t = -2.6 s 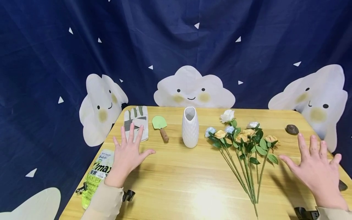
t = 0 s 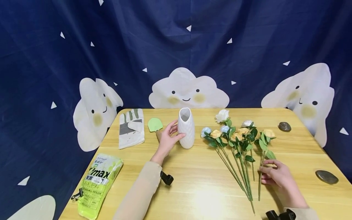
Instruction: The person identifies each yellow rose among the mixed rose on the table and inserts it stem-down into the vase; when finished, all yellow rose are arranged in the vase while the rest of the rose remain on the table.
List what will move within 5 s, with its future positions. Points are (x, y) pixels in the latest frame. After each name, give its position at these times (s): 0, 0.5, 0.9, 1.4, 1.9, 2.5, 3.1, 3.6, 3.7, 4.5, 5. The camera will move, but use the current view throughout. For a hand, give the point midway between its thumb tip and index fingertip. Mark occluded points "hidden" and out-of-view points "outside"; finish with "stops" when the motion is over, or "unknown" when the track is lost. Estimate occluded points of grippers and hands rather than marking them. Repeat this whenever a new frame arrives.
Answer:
yellow rose: (263, 153) (269, 128) (244, 104) (220, 77) (197, 67) (184, 84) (182, 116) stops
right hand: (261, 167) (264, 143) (241, 121) (215, 97) (191, 88) (186, 105) (203, 120) (225, 129) (230, 131) (257, 149) (252, 152)

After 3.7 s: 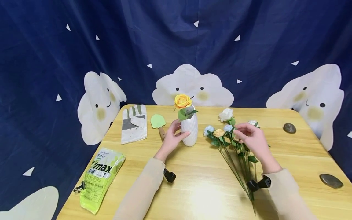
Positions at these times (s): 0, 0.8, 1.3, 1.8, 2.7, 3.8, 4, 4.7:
white rose: (255, 145) (255, 145) (256, 146) (257, 147) (274, 144) (255, 95) (243, 89) (225, 106)
right hand: (234, 130) (261, 149) (255, 152) (255, 156) (269, 151) (245, 109) (234, 107) (221, 122)

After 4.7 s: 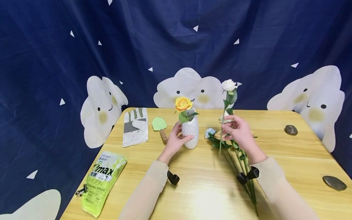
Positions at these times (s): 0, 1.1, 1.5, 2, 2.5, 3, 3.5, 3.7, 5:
white rose: (225, 108) (211, 150) stops
yellow rose: (249, 155) (249, 155) (249, 155) (248, 155) (263, 152) (272, 119) (249, 81) (239, 72) (195, 89)
right hand: (221, 124) (239, 153) (255, 172) (252, 176) (264, 170) (265, 146) (238, 113) (226, 102) (197, 106)

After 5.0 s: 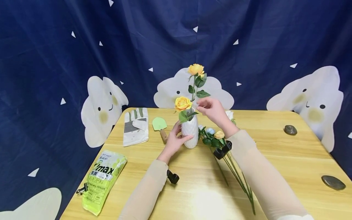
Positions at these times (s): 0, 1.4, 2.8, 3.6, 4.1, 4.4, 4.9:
yellow rose: (194, 89) (190, 106) stops
yellow rose: (247, 165) (247, 165) (251, 168) (251, 124) (238, 94) (231, 89) (220, 77)
right hand: (196, 106) (247, 145) (253, 170) (246, 132) (230, 103) (223, 95) (211, 87)

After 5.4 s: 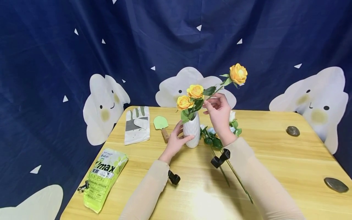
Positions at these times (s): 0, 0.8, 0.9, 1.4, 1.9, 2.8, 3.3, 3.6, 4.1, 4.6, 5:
yellow rose: (218, 90) (212, 92) (213, 92) (212, 92) (200, 95) (196, 100) stops
yellow rose: (232, 159) (232, 159) (232, 159) (232, 159) (232, 159) (232, 159) (232, 159) (232, 159) (232, 160) (231, 159) (236, 152)
right hand: (207, 99) (203, 105) (205, 104) (212, 89) (199, 93) (200, 102) (222, 121) (230, 142) (231, 161) (231, 162) (236, 155)

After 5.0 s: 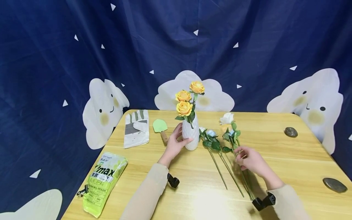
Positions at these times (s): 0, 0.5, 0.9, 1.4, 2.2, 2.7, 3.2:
yellow rose: (234, 153) (241, 124) (244, 94) (225, 83) (207, 99) (200, 104) (196, 107)
right hand: (235, 156) (238, 130) (235, 102) (216, 92) (200, 108) (200, 105) (196, 109)

